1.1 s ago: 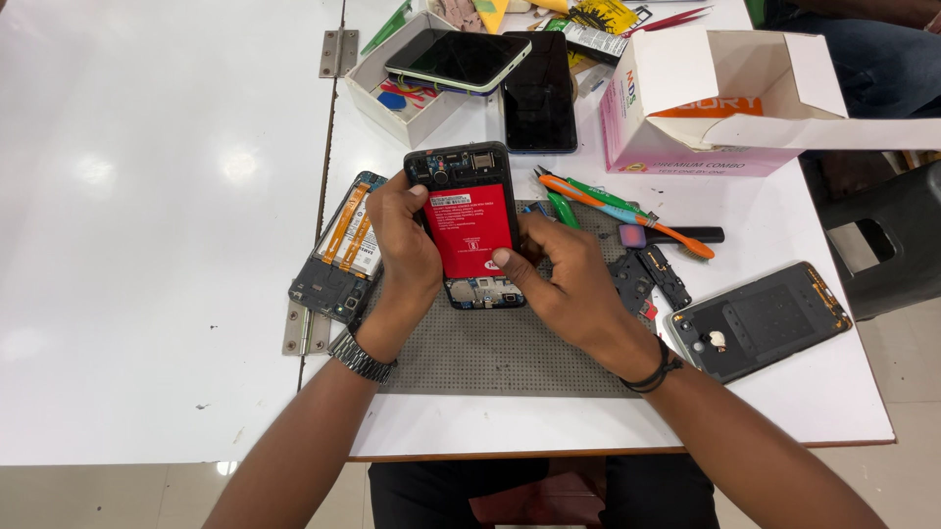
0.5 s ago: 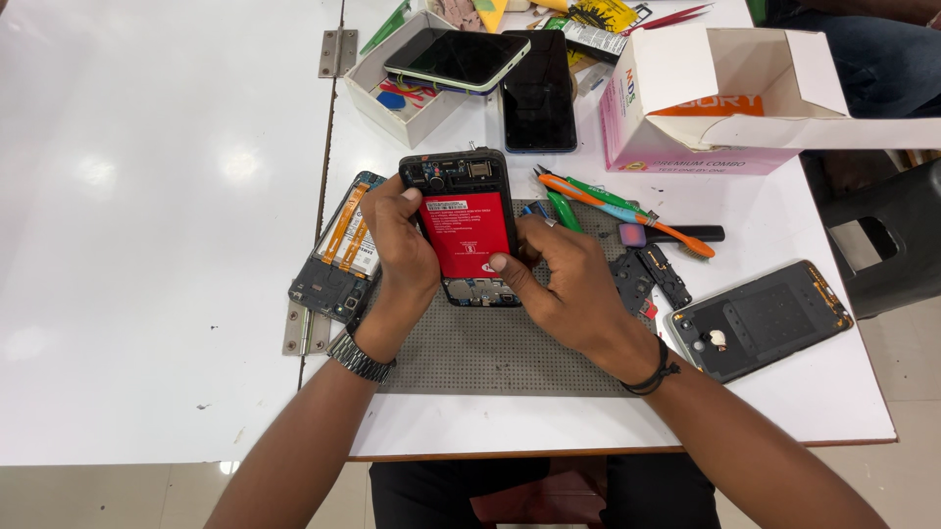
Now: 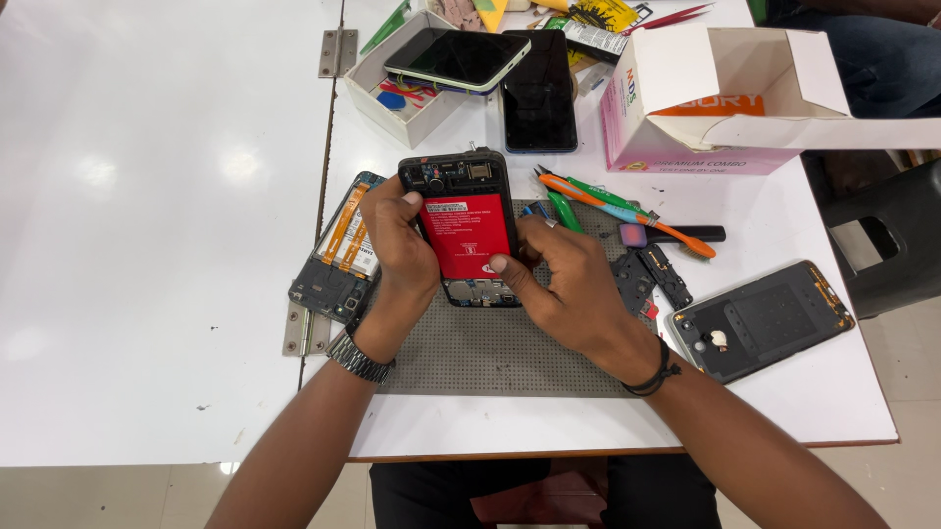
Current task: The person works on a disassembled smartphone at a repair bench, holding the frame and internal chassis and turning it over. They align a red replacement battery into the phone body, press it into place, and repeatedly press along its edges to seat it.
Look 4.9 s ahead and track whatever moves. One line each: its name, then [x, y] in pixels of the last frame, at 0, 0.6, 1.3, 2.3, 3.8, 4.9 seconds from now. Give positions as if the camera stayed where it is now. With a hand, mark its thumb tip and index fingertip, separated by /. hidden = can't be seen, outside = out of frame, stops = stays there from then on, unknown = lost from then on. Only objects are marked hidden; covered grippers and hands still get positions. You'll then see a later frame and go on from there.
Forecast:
left hand: [413, 201]/[415, 212] [412, 194]/[423, 212] [414, 198]/[416, 208] [422, 199]/[438, 218] [409, 203]/[411, 210] [406, 203]/[432, 221]

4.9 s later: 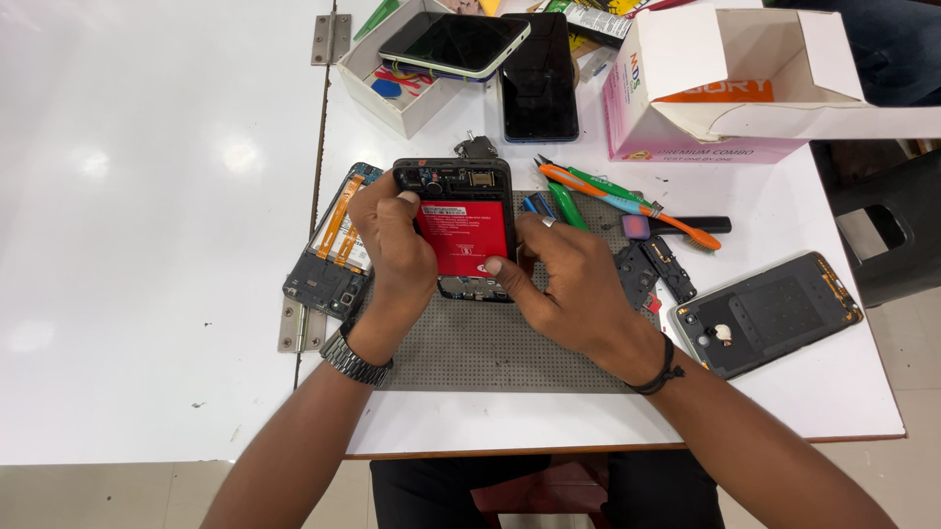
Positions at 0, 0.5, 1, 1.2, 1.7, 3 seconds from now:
opened smartphone with red battery: [463, 232] [466, 221] [524, 191] [538, 175] [538, 181] [511, 220]
left hand: [403, 194]/[429, 213] [407, 186]/[427, 173] [494, 145]/[484, 123] [517, 134]/[504, 133] [517, 138]/[511, 140] [492, 167]/[481, 122]
right hand: [486, 265]/[506, 245] [488, 251]/[504, 232] [535, 216]/[546, 161] [552, 197]/[570, 146] [554, 194]/[560, 160] [507, 227]/[545, 162]

